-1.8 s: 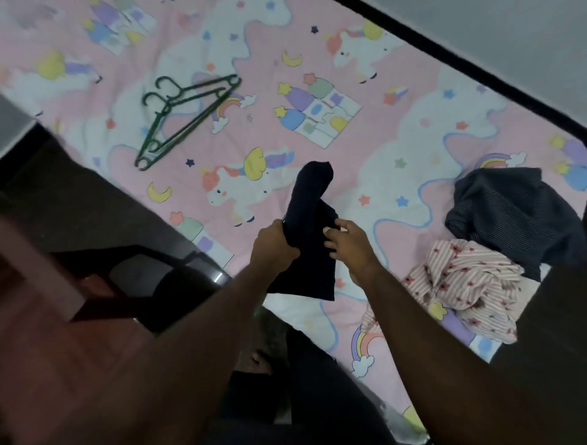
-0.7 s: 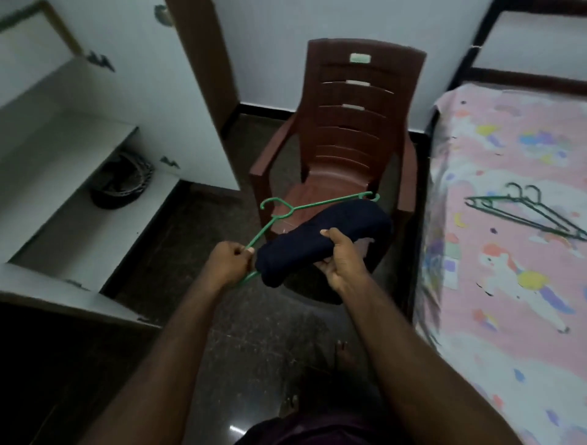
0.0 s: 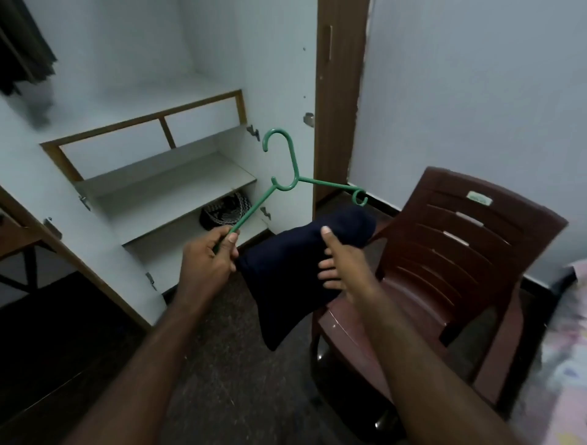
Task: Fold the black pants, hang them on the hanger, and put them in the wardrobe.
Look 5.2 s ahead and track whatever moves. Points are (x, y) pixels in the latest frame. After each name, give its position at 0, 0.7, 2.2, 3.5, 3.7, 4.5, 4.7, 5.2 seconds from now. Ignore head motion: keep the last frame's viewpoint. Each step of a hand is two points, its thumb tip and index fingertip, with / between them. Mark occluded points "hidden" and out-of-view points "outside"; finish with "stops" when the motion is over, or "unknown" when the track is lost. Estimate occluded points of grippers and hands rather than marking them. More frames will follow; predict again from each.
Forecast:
dark navy folded pants: (298, 271) (193, 126) outside outside outside outside outside outside
green plastic hanger: (295, 185) (163, 29) outside outside outside outside stops
left hand: (232, 234)/(241, 231) (103, 66)/(108, 71) outside outside outside outside outside outside
right hand: (324, 228)/(321, 253) (239, 69)/(234, 75) outside outside outside outside outside outside

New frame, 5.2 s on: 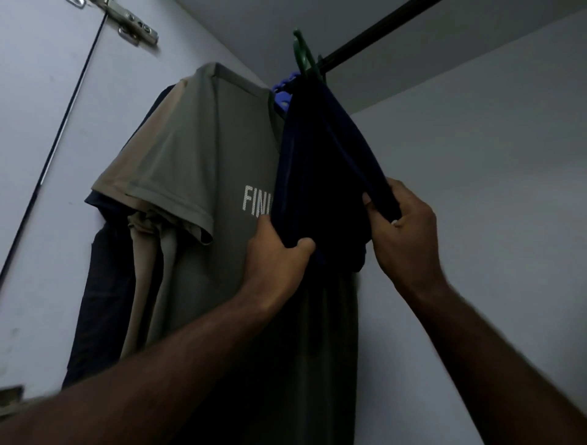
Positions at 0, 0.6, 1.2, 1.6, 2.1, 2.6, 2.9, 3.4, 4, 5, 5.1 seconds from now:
dark navy folded pants: (326, 179) (319, 167) (348, 160) (321, 174) (330, 187) (332, 188) (342, 186) (334, 196) (333, 191) (299, 209) (302, 211)
green plastic hanger: (309, 62) (309, 62) (309, 62) (309, 62) (309, 62) (309, 62) (309, 62) (309, 62) (309, 62) (318, 91) (310, 93)
left hand: (306, 237)/(288, 219) (276, 178)/(270, 172) (307, 150)/(301, 179) (271, 192)/(267, 188) (252, 204)/(269, 160) (270, 208)/(272, 184) (275, 209)/(280, 186) (273, 231)/(272, 203) (285, 231)/(301, 228) (279, 126)/(274, 121) (279, 121)/(266, 121)
right hand: (368, 194)/(362, 178) (375, 267)/(362, 231) (291, 218)/(295, 183) (384, 230)/(383, 233) (394, 290)/(390, 295) (389, 295)/(384, 299) (405, 261)/(370, 268) (354, 274)/(350, 268) (363, 274)/(372, 283) (298, 168)/(312, 141) (302, 158)/(315, 138)

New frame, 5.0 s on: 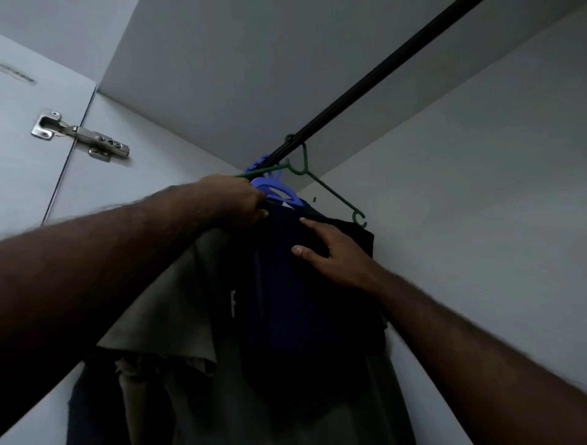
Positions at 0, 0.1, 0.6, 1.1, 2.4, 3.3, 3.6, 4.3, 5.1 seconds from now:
dark navy folded pants: (307, 289) (311, 290) (325, 285) (297, 287) (272, 284) hidden hidden hidden hidden
green plastic hanger: (298, 172) (292, 176) (292, 174) (269, 175) (244, 191) hidden hidden hidden hidden
left hand: (266, 210)/(259, 205) (265, 204)/(251, 206) (277, 202)/(268, 207) (255, 207)/(254, 203) outside unknown
right hand: (295, 246)/(301, 216) (296, 236)/(301, 212) (296, 205)/(297, 206) (260, 180)/(264, 180) (332, 425)/(369, 400) unknown

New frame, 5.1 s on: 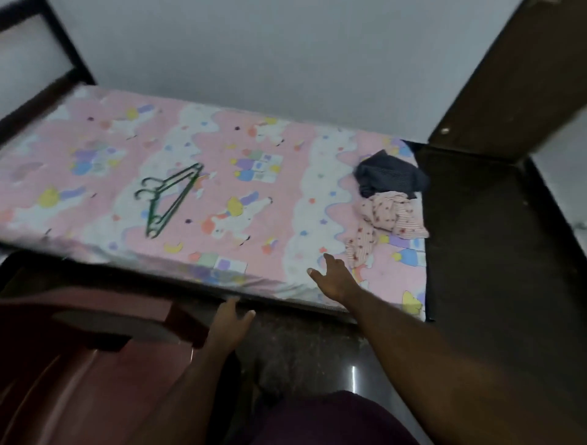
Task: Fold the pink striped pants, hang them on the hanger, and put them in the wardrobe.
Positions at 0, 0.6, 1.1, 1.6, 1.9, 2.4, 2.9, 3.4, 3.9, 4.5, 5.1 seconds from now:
pink striped floral pants: (387, 218) (387, 218) (387, 218) (391, 212) (370, 191) (338, 190) (298, 196) (251, 200) (265, 190) (288, 184) (291, 165)
left hand: (252, 316)/(237, 303) (300, 235)/(291, 226) (341, 199)/(328, 193) (344, 195)/(338, 195) (363, 178)/(362, 185) (341, 159)/(347, 163) (297, 195)/(303, 183) (216, 150)/(224, 146) (288, 147)/(271, 132) (303, 123)/(287, 117) (285, 165)/(283, 170)
right hand: (309, 268)/(326, 254) (359, 241)/(372, 244) (373, 211)/(383, 211) (378, 202)/(381, 207) (372, 183)/(364, 180) (374, 185)/(361, 194) (295, 162)/(295, 162) (306, 114)/(299, 123) (305, 63)/(297, 75) (275, 173)/(270, 183) (285, 82)/(275, 88)

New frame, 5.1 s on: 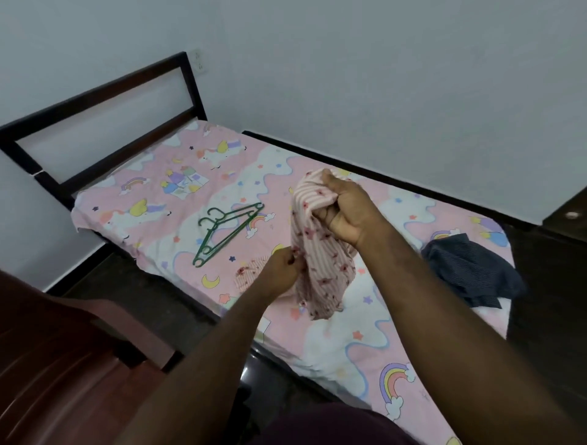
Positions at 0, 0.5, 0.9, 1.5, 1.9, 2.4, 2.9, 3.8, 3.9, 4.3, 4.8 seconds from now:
pink striped floral pants: (321, 252) (293, 272) (299, 295) (295, 290) (287, 287) (294, 295) (298, 300) (293, 282) (290, 270) (281, 175) (266, 30)
left hand: (310, 255)/(309, 257) (279, 207)/(284, 218) (301, 253)/(303, 243) (287, 281)/(285, 277) (247, 253)/(241, 246) (244, 266)/(244, 264) (230, 278)/(239, 269) (217, 226)/(219, 219) (209, 206)/(207, 197) (158, 11)/(157, 10) outside
right hand: (323, 174)/(311, 178) (310, 244)/(309, 256) (319, 216)/(312, 223) (332, 202)/(333, 211) (363, 225)/(360, 223) (379, 247)/(368, 243) (384, 275)/(375, 270) (375, 229)/(364, 222) (379, 203)/(366, 201) (402, 57)/(397, 64) outside

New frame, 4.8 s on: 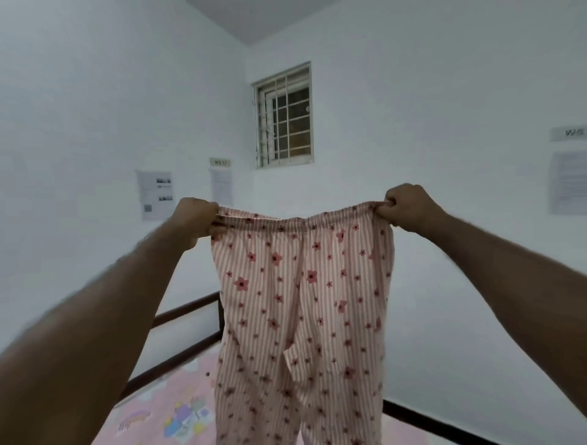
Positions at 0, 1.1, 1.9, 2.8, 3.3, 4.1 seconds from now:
pink striped floral pants: (301, 326) (302, 334) outside outside outside outside
left hand: (215, 210)/(219, 213) (211, 227)/(211, 230) (303, 362)/(308, 355) (321, 403)/(321, 398) (330, 421)/(332, 415) (280, 414)/(283, 412)
right hand: (379, 209)/(394, 216) (391, 213)/(388, 217) (354, 343)/(366, 334) (371, 415)/(372, 411) outside outside

